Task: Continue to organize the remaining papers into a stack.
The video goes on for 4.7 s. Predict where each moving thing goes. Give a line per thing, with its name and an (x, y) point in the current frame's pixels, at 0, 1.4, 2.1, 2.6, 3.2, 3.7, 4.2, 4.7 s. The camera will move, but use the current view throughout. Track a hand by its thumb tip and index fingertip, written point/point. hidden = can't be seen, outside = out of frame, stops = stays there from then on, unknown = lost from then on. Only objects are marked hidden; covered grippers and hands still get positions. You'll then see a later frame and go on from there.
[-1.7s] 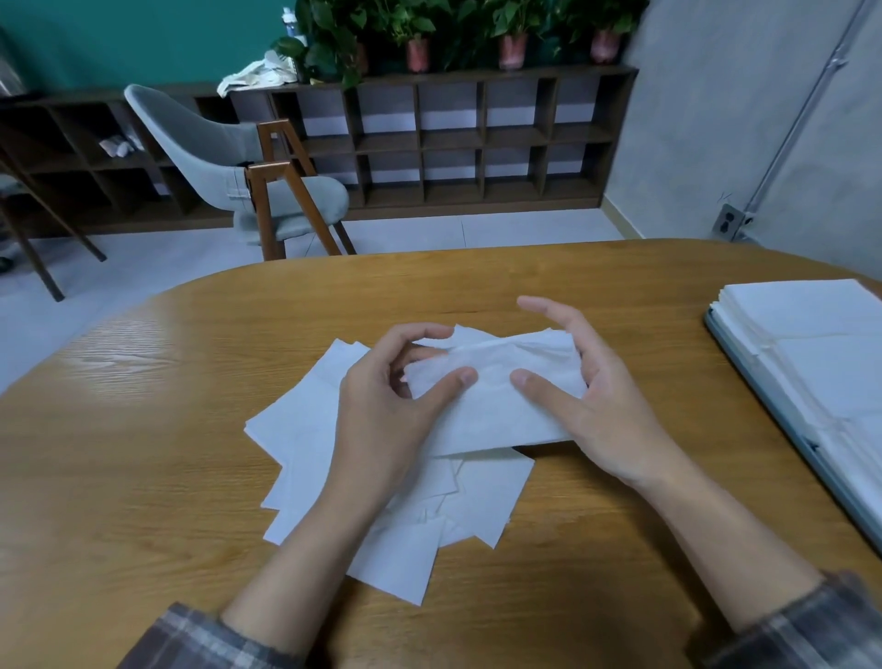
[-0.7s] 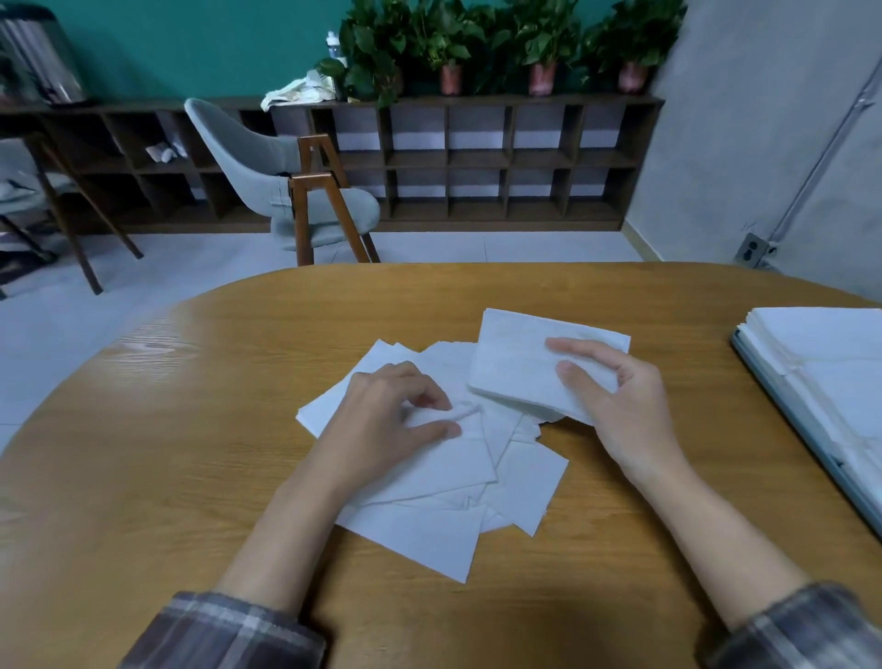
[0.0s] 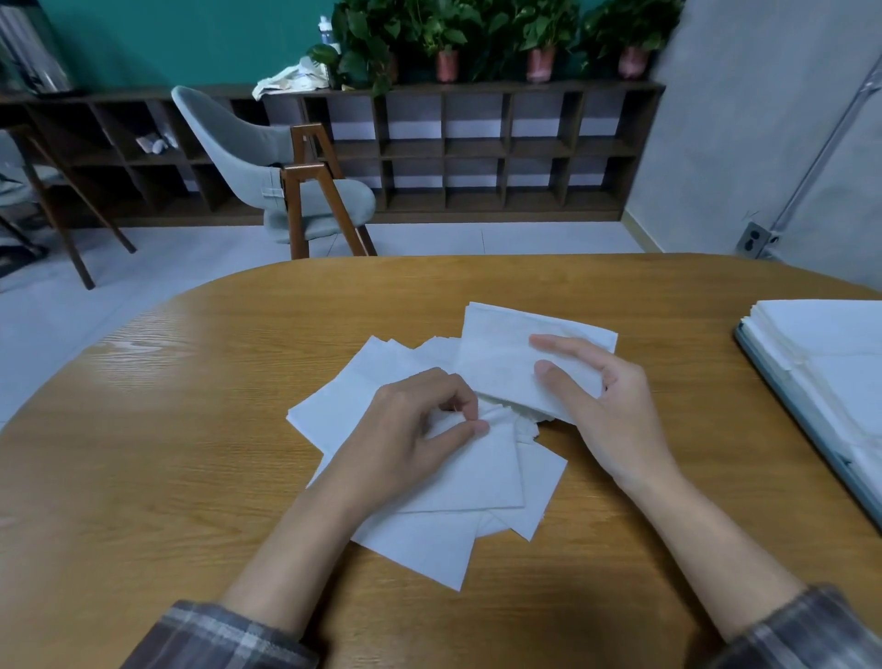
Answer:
stack of white paper napkins: (535, 360) (494, 397) (515, 378) (541, 363) (531, 362) (501, 395) (506, 389) (550, 356)
white paper napkin: (452, 463) (494, 398) hidden hidden hidden hidden hidden hidden
white paper napkin: hidden (445, 470) (445, 470) (451, 460) (465, 442) (487, 399) hidden hidden
left hand: (479, 424)/(466, 424) (460, 382)/(437, 332) (462, 391)/(434, 335) (457, 423)/(453, 421) (467, 404)/(459, 407) (456, 386)/(443, 342) (448, 357)/(424, 314) (500, 442)/(471, 376)
right hand: (541, 365)/(531, 344) (516, 382)/(529, 310) (533, 380)/(520, 349) (560, 363)/(546, 332) (530, 363)/(525, 336) (517, 386)/(509, 348) (528, 372)/(560, 288) (562, 366)/(547, 340)

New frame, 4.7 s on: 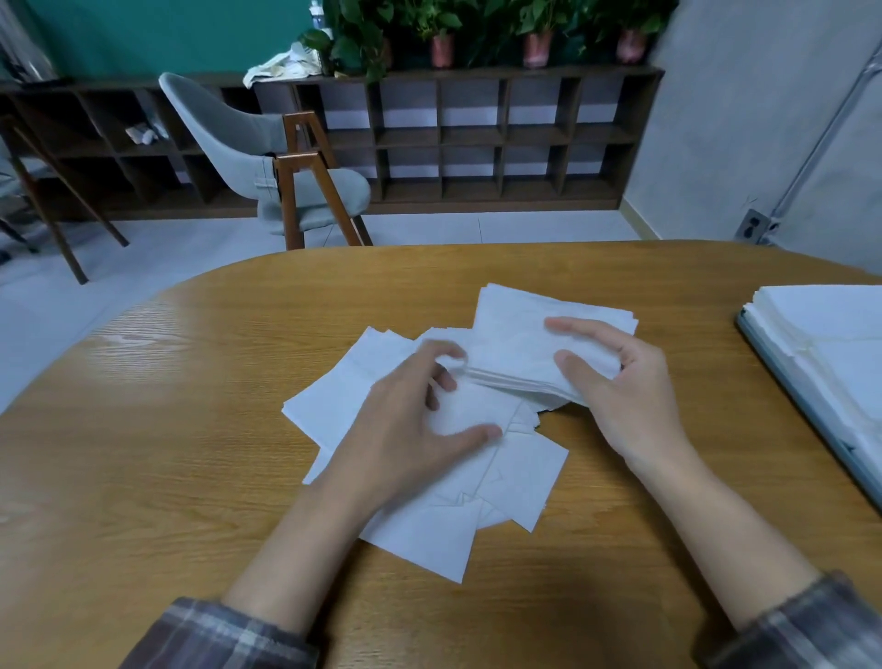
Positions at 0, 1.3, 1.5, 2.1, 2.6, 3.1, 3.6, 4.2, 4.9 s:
stack of white paper napkins: (550, 345) (510, 348) (547, 317) (520, 356) (594, 341) (593, 339) (509, 328) (496, 387) (507, 369)
creased white paper napkin: (455, 435) (459, 408) (525, 392) (523, 398) (517, 393) (513, 386) (493, 401) (490, 394) hidden
left hand: (500, 433)/(469, 366) (473, 376)/(467, 376) (517, 456)/(487, 349) (465, 376)/(475, 372) (441, 329)/(475, 332) (475, 388)/(478, 374) (444, 351)/(445, 353) (452, 362)/(446, 341) (472, 378)/(434, 312)
right hand: (563, 355)/(547, 329) (505, 386)/(500, 362) (554, 361)/(549, 356) (552, 370)/(536, 373) (550, 337)/(538, 354) (549, 332)/(538, 347) (569, 333)/(517, 333) (514, 364)/(528, 294) (532, 372)/(515, 351)

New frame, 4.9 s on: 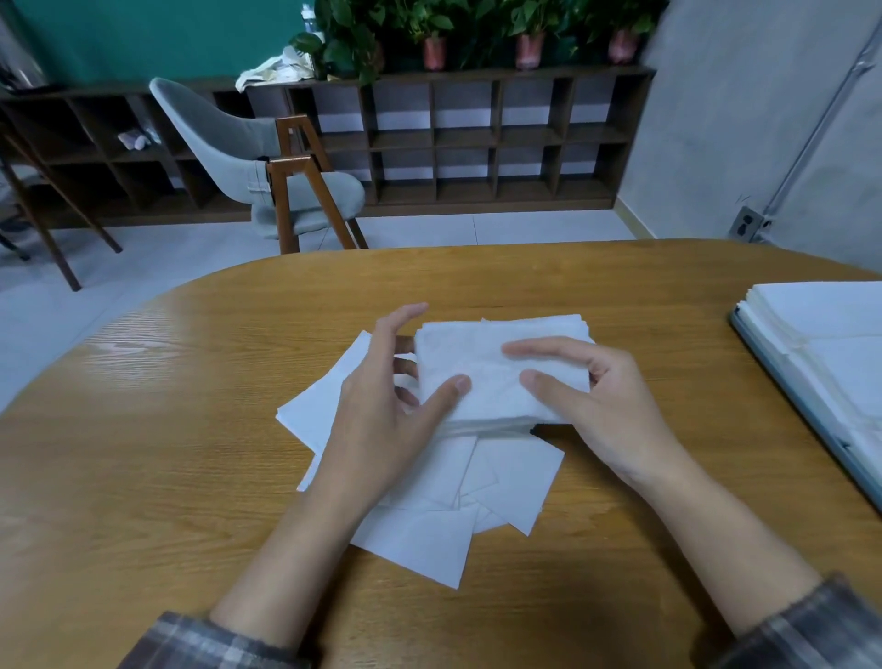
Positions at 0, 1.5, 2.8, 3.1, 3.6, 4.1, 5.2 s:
stack of white paper napkins: (502, 372) (517, 339) (540, 356) (527, 362) (522, 366) (521, 364) (492, 392)
white paper napkin: (427, 472) (477, 390) hidden hidden hidden hidden hidden
white paper napkin: hidden (445, 502) (445, 502) (445, 502) (446, 497) (462, 462) (492, 386)
left hand: (466, 381)/(427, 316) (456, 372)/(450, 372) (484, 466)/(482, 415) (475, 473)/(476, 458) (465, 455)/(470, 458) (467, 413)/(470, 416) (466, 380)/(445, 332)
right hand: (527, 375)/(509, 354) (531, 354)/(521, 349) (556, 359)/(548, 330) (547, 364)/(533, 337) (539, 368)/(525, 341) (537, 360)/(523, 341) (521, 376)/(509, 335)

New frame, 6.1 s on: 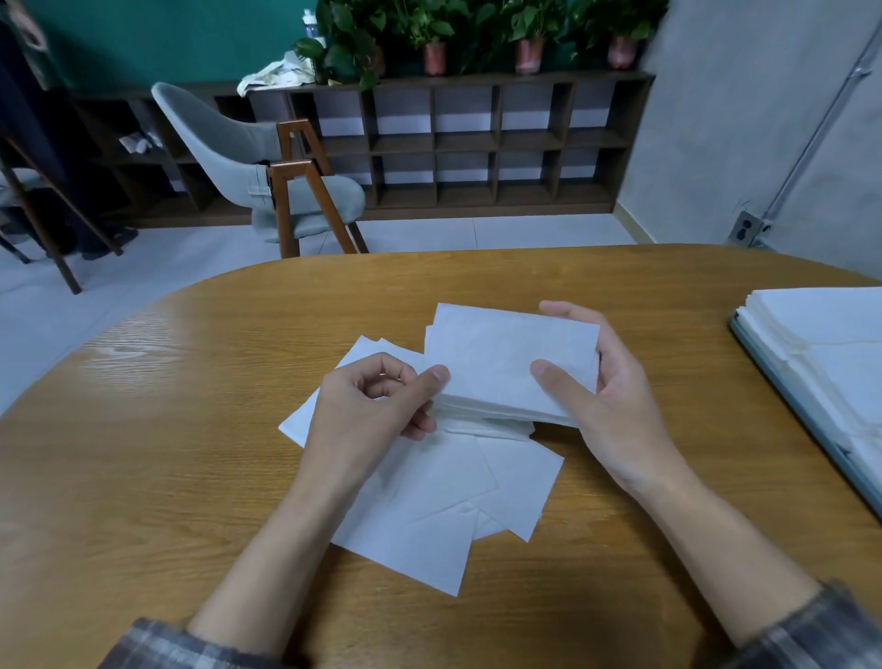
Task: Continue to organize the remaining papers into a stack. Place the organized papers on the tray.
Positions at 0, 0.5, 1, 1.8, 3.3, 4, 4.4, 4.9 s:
stack of white paper napkins: (513, 363) (508, 373) (498, 387) (502, 387) (707, 349) outside outside (869, 374)
left hand: (439, 371)/(416, 400) (441, 389)/(426, 360) (450, 389)/(456, 353) (458, 381)/(443, 308) (700, 361)/(698, 318) outside (871, 390)/(863, 355) outside/(865, 339)
right hand: (535, 364)/(544, 312) (531, 365)/(543, 308) (515, 381)/(537, 298) (523, 374)/(544, 300) (765, 356)/(768, 299) outside outside outside

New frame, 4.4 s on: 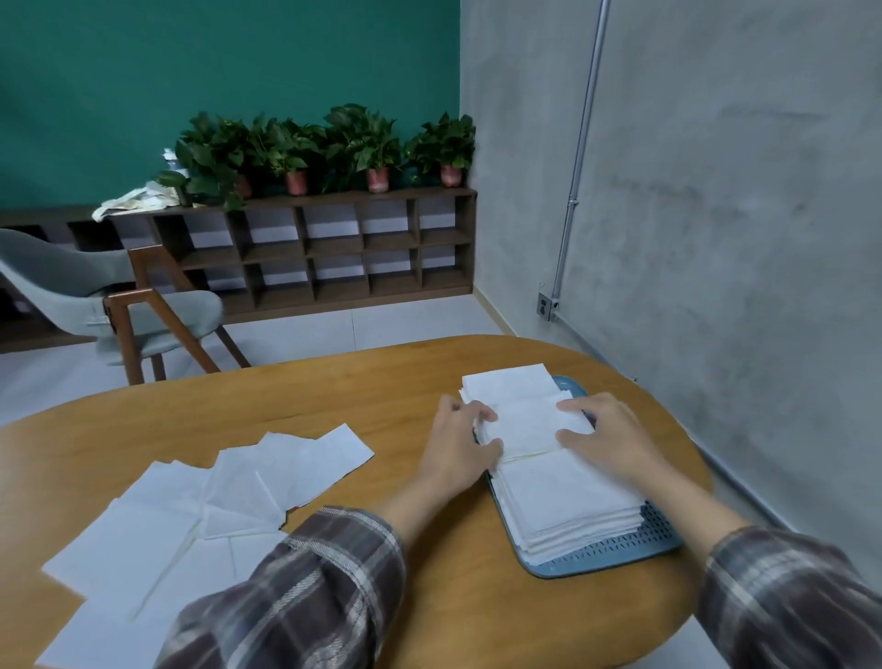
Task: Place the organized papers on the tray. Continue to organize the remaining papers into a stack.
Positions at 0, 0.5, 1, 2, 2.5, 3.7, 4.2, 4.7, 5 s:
thin stack of white paper napkins: hidden hidden hidden (282, 461) (302, 460) (300, 465) (309, 445) (287, 453) (291, 457)
white paper napkin: hidden hidden hidden hidden hidden (230, 496) (241, 488) (252, 472) (242, 466)
left hand: (500, 444)/(497, 420) (535, 456)/(506, 407) (531, 441)/(504, 397) (231, 522)/(224, 478) (244, 506)/(239, 472) (243, 500)/(244, 450) (238, 489)/(244, 484) (251, 491)/(242, 455) (224, 472)/(211, 439)
right hand: (558, 434)/(554, 404) (540, 433)/(539, 395) (534, 424)/(531, 389) (275, 502)/(271, 474) (299, 484)/(291, 476) (315, 456)/(302, 448) (326, 445)/(305, 435) (280, 470)/(273, 470) (280, 457)/(278, 452)

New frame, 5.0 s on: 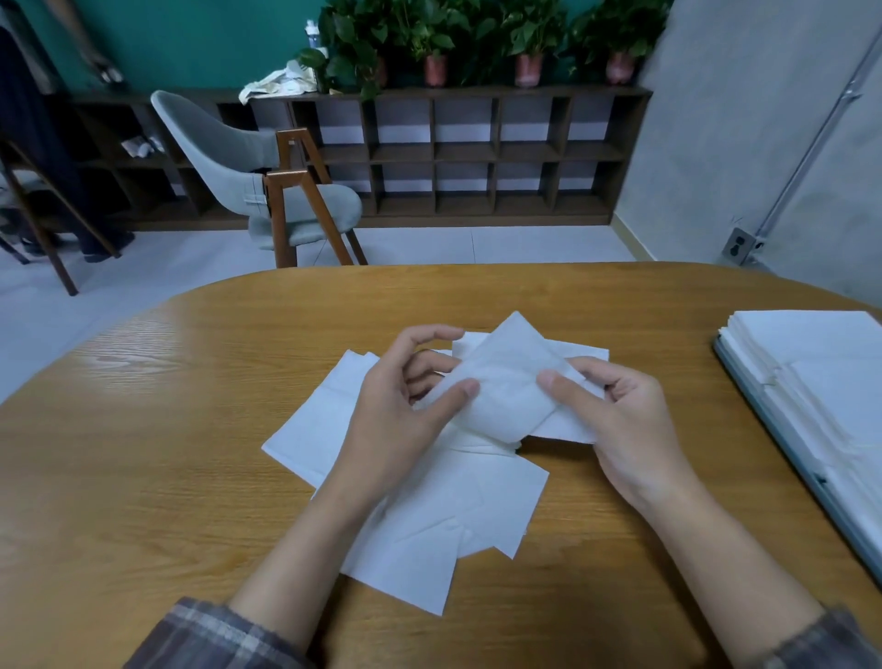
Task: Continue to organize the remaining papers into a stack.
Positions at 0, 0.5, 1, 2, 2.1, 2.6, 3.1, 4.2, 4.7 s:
thin stack of white paper napkins: (558, 379) (526, 391) (516, 415) (563, 374) (562, 370) (554, 362) (534, 371) (498, 430) (488, 431)
white paper napkin: (502, 379) (499, 428) (509, 421) hidden hidden hidden hidden hidden hidden
white paper napkin: hidden hidden (471, 399) (471, 399) (471, 399) (473, 398) (470, 386) (494, 434) (488, 432)
left hand: (474, 382)/(459, 337) (484, 400)/(474, 362) (478, 393)/(472, 394) (484, 446)/(479, 401) (484, 444)/(478, 417) (478, 439)/(476, 434) (465, 414)/(471, 420) (481, 409)/(476, 384) (480, 406)/(472, 366)
right hand: (547, 378)/(537, 370) (530, 395)/(516, 389) (544, 385)/(529, 382) (579, 376)/(562, 355) (577, 380)/(559, 352) (562, 384)/(551, 345) (540, 404)/(524, 356) (510, 423)/(512, 351) (498, 427)/(521, 324)

